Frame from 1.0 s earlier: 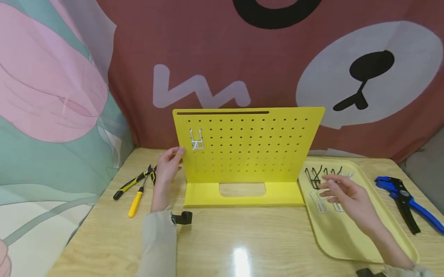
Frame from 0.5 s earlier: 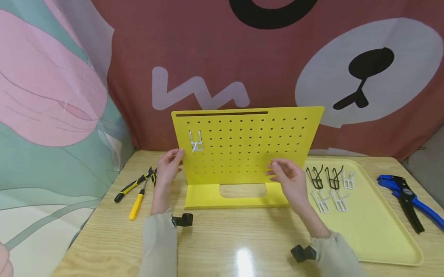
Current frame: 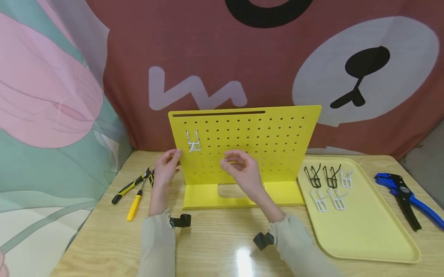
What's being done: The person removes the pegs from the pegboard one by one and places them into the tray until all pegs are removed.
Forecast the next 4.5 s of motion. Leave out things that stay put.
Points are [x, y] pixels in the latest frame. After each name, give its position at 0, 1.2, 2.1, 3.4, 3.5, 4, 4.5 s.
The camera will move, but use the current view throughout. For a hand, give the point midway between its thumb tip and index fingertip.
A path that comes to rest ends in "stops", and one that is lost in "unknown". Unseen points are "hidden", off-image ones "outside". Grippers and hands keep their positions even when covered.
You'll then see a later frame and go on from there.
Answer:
white wire peg hook: [194, 142] [193, 141] [192, 143] [233, 173] [239, 173] [277, 173] [335, 174]
right hand: [226, 160] [186, 150] [188, 155] [239, 167] [245, 167] [285, 168] [341, 166]

